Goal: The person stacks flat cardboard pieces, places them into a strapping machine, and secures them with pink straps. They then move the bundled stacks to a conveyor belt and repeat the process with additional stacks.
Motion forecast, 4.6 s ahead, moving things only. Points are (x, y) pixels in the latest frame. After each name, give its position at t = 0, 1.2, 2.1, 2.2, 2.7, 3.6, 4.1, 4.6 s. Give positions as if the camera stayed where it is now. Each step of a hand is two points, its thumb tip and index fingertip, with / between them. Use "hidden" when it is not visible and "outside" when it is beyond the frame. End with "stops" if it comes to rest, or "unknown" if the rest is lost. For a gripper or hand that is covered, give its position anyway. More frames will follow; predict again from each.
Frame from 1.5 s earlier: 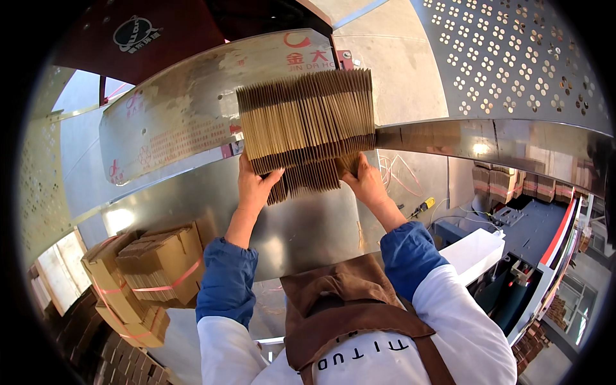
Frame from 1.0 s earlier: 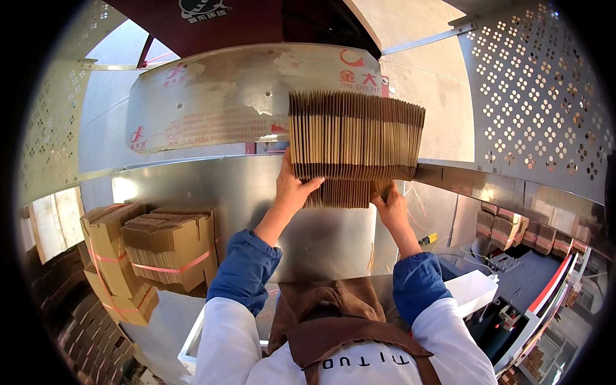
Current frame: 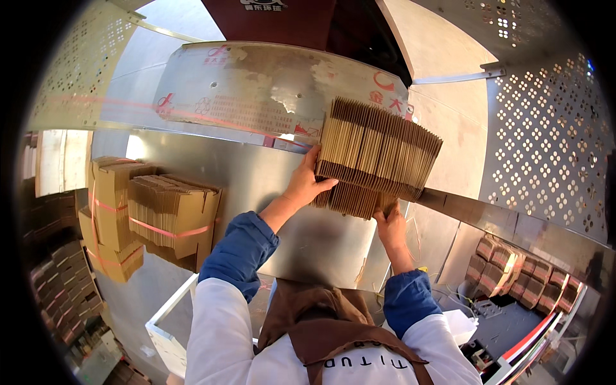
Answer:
stack of flat cardboard blanks: (375, 156) (372, 156) (366, 159) (353, 190) (318, 225) (340, 213) (350, 235) (319, 231)
pink plastic strap loop: hidden (374, 153) (370, 156) (354, 190) (334, 201) (374, 171) (366, 183) (329, 196)
left hand: (335, 182)/(319, 144) (339, 181)/(325, 143) (334, 183)/(319, 149) (323, 213)/(304, 178) (260, 221)/(264, 208) (303, 194)/(306, 174) (319, 214)/(298, 183) (280, 205)/(280, 193)
right hand: (376, 211)/(394, 197) (379, 208)/(391, 199) (373, 209)/(392, 199) (363, 235)/(383, 224) (372, 227)/(404, 202) (396, 201)/(388, 195) (412, 219)/(406, 215) (373, 219)/(368, 217)

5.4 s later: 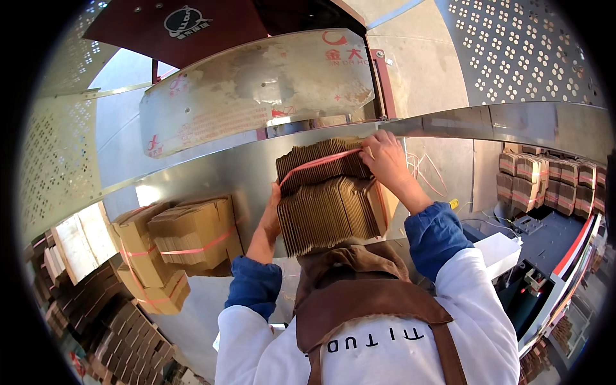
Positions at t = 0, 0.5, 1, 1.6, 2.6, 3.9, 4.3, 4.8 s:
stack of flat cardboard blanks: (330, 195) (336, 192) (335, 192) (340, 189) (336, 163) (351, 161) (347, 128) (348, 117)
pink plastic strap loop: (322, 161) (300, 260) (361, 242) (500, 225) hidden hidden hidden hidden
left hand: (274, 183)/(301, 181) (273, 177)/(309, 174) (272, 173)/(310, 178) (281, 174)/(308, 180) (303, 208)/(288, 172) (325, 193)/(301, 169) (319, 160)/(296, 135) (319, 149)/(295, 126)
right hand: (362, 153)/(368, 144) (295, 295)/(289, 292) (399, 259)/(396, 257) (410, 179)/(410, 169) (399, 169)/(397, 144) (380, 197)/(393, 188) (379, 168)/(389, 155) (379, 156)/(389, 143)

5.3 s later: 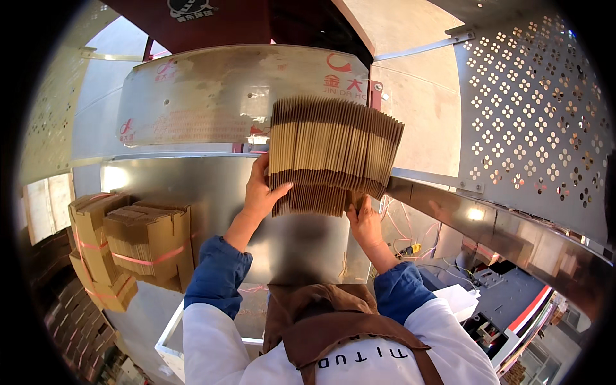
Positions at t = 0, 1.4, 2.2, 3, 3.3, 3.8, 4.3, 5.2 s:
stack of flat cardboard blanks: (332, 154) (337, 150) (336, 148) (311, 214) (308, 219) (303, 264) stops
left hand: (291, 183)/(271, 152) (297, 181)/(282, 147) (299, 178)/(283, 145) (294, 256)/(256, 215) (289, 257)/(254, 202) (271, 255)/(262, 226) (268, 261)/(260, 225) (250, 232)/(256, 224)
right hand: (350, 206)/(363, 198) (352, 204)/(366, 192) (349, 202)/(363, 192) (342, 259)/(368, 214) (332, 264)/(365, 200) (328, 235)/(334, 232) (325, 245)/(331, 219) (339, 226)/(338, 226)

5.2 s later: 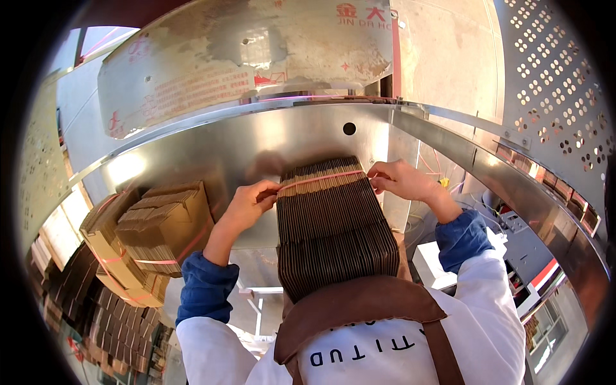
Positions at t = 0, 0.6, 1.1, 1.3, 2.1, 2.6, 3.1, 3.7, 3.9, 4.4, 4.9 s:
stack of flat cardboard blanks: (335, 226) (334, 225) (330, 222) (319, 215) (317, 207) (343, 192) (362, 185) (356, 190) (349, 200) (342, 189) (371, 176)
left hand: (274, 197)/(279, 186) (278, 191)/(279, 186) (264, 192)/(267, 180) (269, 222)/(271, 213) (274, 227)/(274, 220) (292, 228)/(293, 219) (311, 226)/(310, 224) (303, 225)/(303, 216) (281, 211)/(286, 199) (268, 187)/(284, 182) (294, 177)/(308, 173)
right hand: (374, 178)/(373, 178) (370, 171)/(372, 173) (389, 199)/(385, 195) (381, 214)/(376, 213) (369, 201)/(364, 196) (382, 207)/(381, 202) (420, 208)/(415, 201) (417, 206)/(410, 194) (405, 200)/(398, 183) (337, 243)/(351, 211) (372, 222)/(386, 192)

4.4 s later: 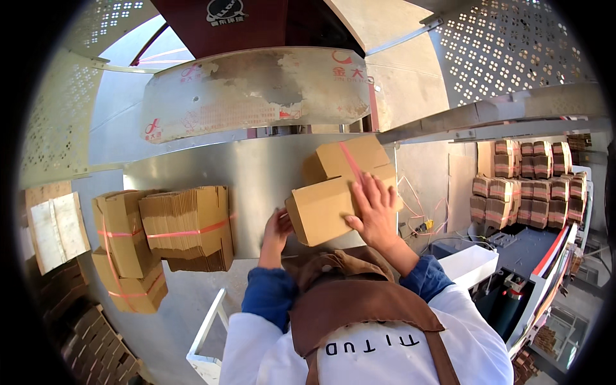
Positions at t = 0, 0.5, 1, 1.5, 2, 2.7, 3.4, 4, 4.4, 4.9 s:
stack of flat cardboard blanks: (342, 189) (362, 172) (352, 171) (352, 171) (352, 171) (363, 176) (356, 185) (359, 182) (344, 163) (353, 128)
pink-strapped bundle of slotted cardboard blanks: (189, 227) (189, 227) (189, 227) (204, 219) (250, 198) (237, 188) (265, 188) (273, 181) (252, 159) (269, 114)
left hand: (276, 209)/(289, 209) (302, 190)/(312, 193) (188, 249)/(173, 242) (162, 222)/(171, 211) (218, 239)/(231, 230) (200, 187)/(201, 180) (232, 184)/(225, 174) (230, 182)/(231, 174) (217, 188)/(225, 180) (230, 126)/(236, 126)
right hand: (343, 219)/(351, 185) (368, 201)/(374, 171) (351, 193)/(351, 165) (238, 181)/(235, 184) (219, 233)/(202, 190) (393, 177)/(407, 164) (386, 188)/(402, 174) (403, 192)/(407, 177) (386, 180)/(387, 179) (391, 149)/(391, 155)

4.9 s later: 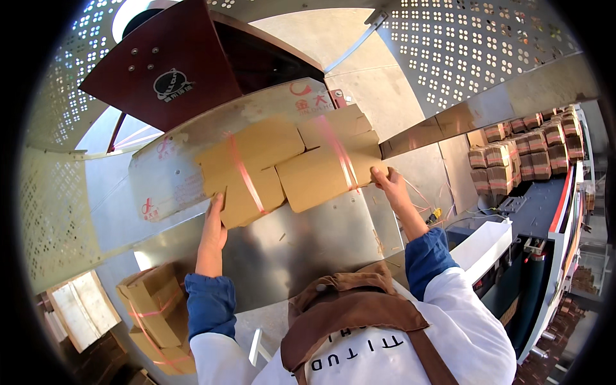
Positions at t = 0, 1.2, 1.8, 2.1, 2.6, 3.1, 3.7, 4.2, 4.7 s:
stack of flat cardboard blanks: (331, 159) (331, 158) (331, 155) (331, 155) (330, 157) (331, 156) (340, 158) (341, 187) (314, 172)
pink-strapped bundle of slotted cardboard blanks: (248, 171) (249, 172) (255, 168) (257, 167) (255, 169) (255, 166) (254, 171) (263, 217) (308, 252)
left hand: (216, 196)/(222, 190) (207, 191)/(219, 187) (214, 187)/(227, 185) (217, 185)/(228, 184) (214, 187)/(226, 183) (215, 187)/(225, 185) (223, 132)/(234, 140) (249, 181)/(257, 185) (272, 242)/(272, 231)
right hand: (372, 170)/(376, 172) (293, 184)/(285, 161) (297, 185)/(287, 160) (296, 184)/(288, 159) (292, 185)/(284, 161) (294, 184)/(285, 158) (299, 198)/(289, 171) (332, 252)/(348, 233) (350, 218)/(354, 198)

